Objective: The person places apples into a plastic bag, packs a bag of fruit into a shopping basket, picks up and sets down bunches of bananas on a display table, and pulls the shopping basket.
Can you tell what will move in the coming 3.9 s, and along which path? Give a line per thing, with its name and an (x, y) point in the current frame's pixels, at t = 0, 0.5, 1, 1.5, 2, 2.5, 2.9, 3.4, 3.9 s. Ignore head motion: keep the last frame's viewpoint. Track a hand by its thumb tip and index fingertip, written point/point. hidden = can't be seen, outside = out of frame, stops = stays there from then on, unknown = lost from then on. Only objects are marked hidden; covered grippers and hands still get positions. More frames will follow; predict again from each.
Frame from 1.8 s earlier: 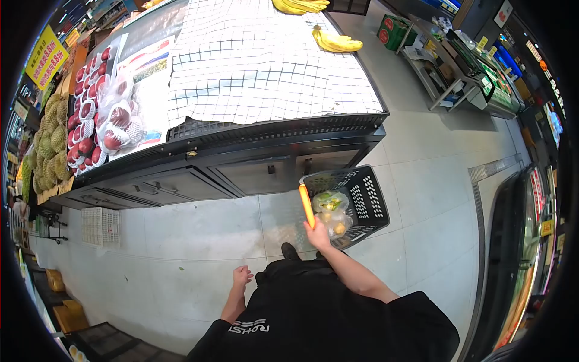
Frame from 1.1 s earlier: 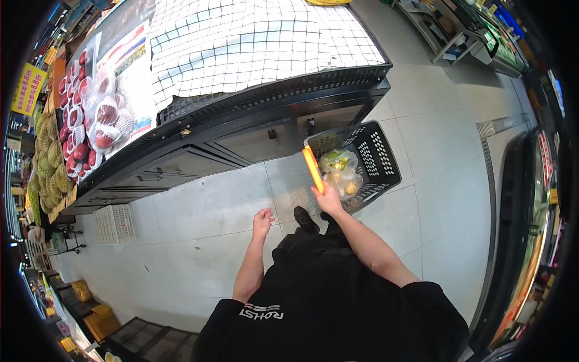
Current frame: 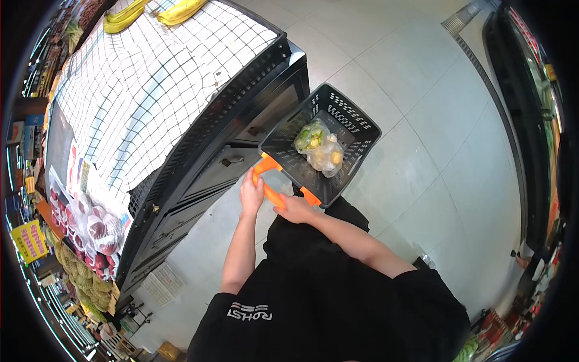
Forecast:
black shopping basket with orange handle: (321, 145) (319, 143) (326, 131) (348, 101) (373, 69) (371, 42) (357, 24) (342, 6) outside
left hand: (260, 177)/(253, 169) (270, 162)/(266, 153) (286, 148)/(283, 146) (315, 123)/(310, 123) (341, 97)/(335, 98) (362, 78)/(356, 83) (375, 56)/(372, 65) (375, 28)/(373, 37) (349, 3)/(346, 10)
right hand: (276, 210)/(280, 199) (286, 194)/(289, 185) (306, 176)/(306, 171) (329, 144)/(337, 142) (368, 105)/(369, 109) (387, 73)/(389, 76) (387, 47)/(390, 52) (377, 22)/(380, 25) outside/(355, 3)

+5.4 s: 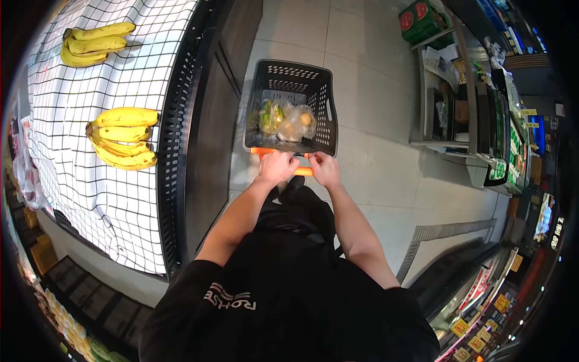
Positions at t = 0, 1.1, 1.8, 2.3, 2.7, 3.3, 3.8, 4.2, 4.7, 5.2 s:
black shopping basket with orange handle: (291, 110) (309, 50) (307, 31) (302, 18) (293, 9) (284, 8) outside outside outside outside
left hand: (294, 159)/(288, 162) (301, 94)/(291, 99) (300, 68)/(290, 74) (301, 48)/(293, 53) (296, 47)/(293, 40) (288, 43)/(287, 32) (290, 31)/(289, 19) (295, 24)/(293, 15) (295, 21)/(292, 10) (264, 31)/(264, 34)
right hand: (310, 155)/(313, 157) (315, 92)/(317, 98) (314, 68)/(316, 74) (315, 47)/(316, 55) (316, 38)/(317, 46) (291, 29)/(294, 38) (291, 15)/(296, 27) (294, 9)/(298, 20) (294, 5)/(297, 15) (293, 6)/(296, 13)

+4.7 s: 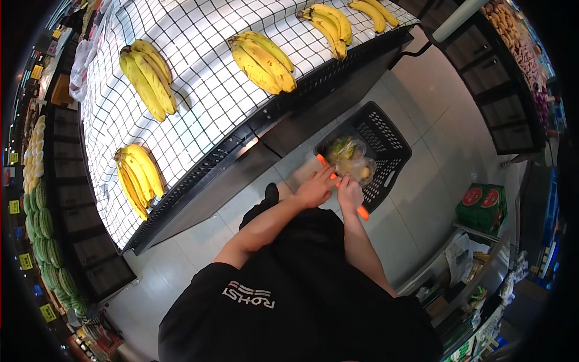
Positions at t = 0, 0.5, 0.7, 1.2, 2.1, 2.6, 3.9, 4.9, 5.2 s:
black shopping basket with orange handle: (364, 157) (363, 151) (360, 150) (324, 113) stops
spotted yellow banana bunch: (261, 62) (261, 62) (261, 62) (261, 62) (260, 62) (257, 65) (210, 65) (201, 22) (207, 21)
left hand: (329, 193)/(339, 179) (292, 184)/(293, 183) (259, 168)/(262, 170) (231, 115)/(234, 114) (226, 93)/(226, 86) (235, 73)/(235, 67) (197, 71)/(200, 66) (195, 20)/(183, 28) (203, 17)/(190, 27)
right hand: (347, 173)/(345, 180) (346, 173)/(346, 178) (343, 172)/(344, 175) (304, 95)/(301, 94) (251, 60)/(267, 39) (251, 59)/(260, 43) (209, 52)/(222, 40) (201, 16)/(213, 1) (207, 15)/outside

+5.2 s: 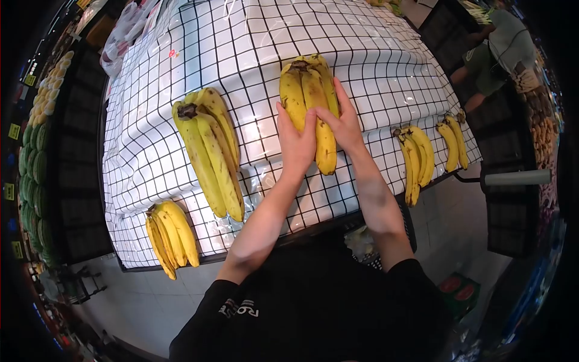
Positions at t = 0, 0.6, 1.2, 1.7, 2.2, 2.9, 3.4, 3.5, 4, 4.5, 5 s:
long greenish-yellow banana bunch: (210, 152) (210, 152) (210, 152) (206, 166) (222, 197) (272, 221) (275, 216) (274, 216) (269, 219) (261, 216) (264, 215)
left hand: (311, 111)/(283, 102) (287, 173)/(277, 142) (192, 153)/(183, 139) (184, 166)/(189, 151) (200, 195)/(204, 180) (258, 218)/(258, 202) (263, 213)/(255, 196) (263, 212)/(255, 196) (256, 214)/(247, 199) (251, 212)/(248, 200) (252, 215)/(239, 198)
right hand: (316, 108)/(332, 81) (319, 114)/(331, 88) (206, 148)/(231, 115) (202, 152)/(214, 126) (215, 187)/(230, 154) (276, 208)/(285, 187) (280, 203)/(288, 182) (280, 201)/(288, 181) (273, 204)/(281, 185) (264, 203)/(277, 183) (269, 207)/(280, 185)

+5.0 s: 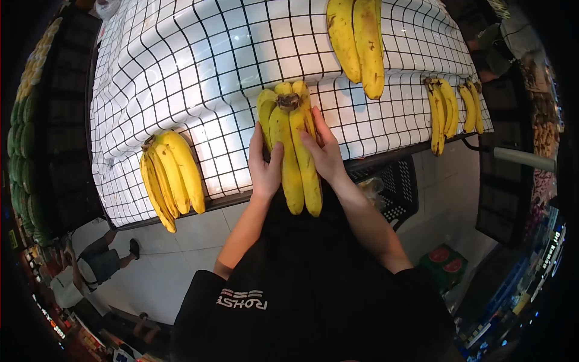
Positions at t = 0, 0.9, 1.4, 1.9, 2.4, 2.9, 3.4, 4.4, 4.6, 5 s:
black shopping basket with orange handle: (387, 190) (387, 190) (387, 190) (387, 190) (387, 190) (387, 190) (384, 204) (387, 203) stops
left hand: (278, 144)/(260, 125) (279, 144)/(262, 124) (278, 143)/(262, 124) (275, 140)/(262, 123) (278, 166)/(267, 148) (275, 166)/(269, 148) (288, 223)/(290, 213) (357, 234)/(360, 222) (371, 241)/(376, 230) (380, 231)/(377, 228)
right hand: (302, 134)/(312, 111) (306, 138)/(314, 115) (307, 138)/(317, 115) (306, 137)/(313, 117) (306, 138)/(312, 117) (330, 188)/(331, 170) (363, 236)/(375, 231) (364, 236)/(368, 234) (367, 237)/(371, 232) (372, 246)/(375, 241)

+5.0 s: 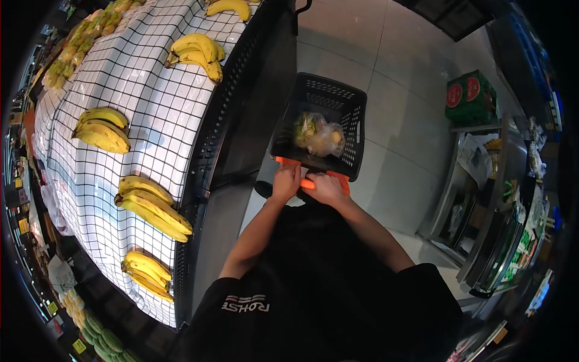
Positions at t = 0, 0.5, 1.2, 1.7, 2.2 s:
black shopping basket with orange handle: (319, 129) (324, 125) (337, 96) (346, 71) (355, 57)
left hand: (298, 168)/(297, 168) (300, 159)/(302, 162) (312, 109)/(309, 117) (339, 88)/(330, 92) (352, 67)/(345, 73)
right hand: (307, 187)/(310, 178) (315, 186)/(320, 180) (338, 128)/(341, 136) (354, 96)/(356, 102) (366, 71)/(367, 80)

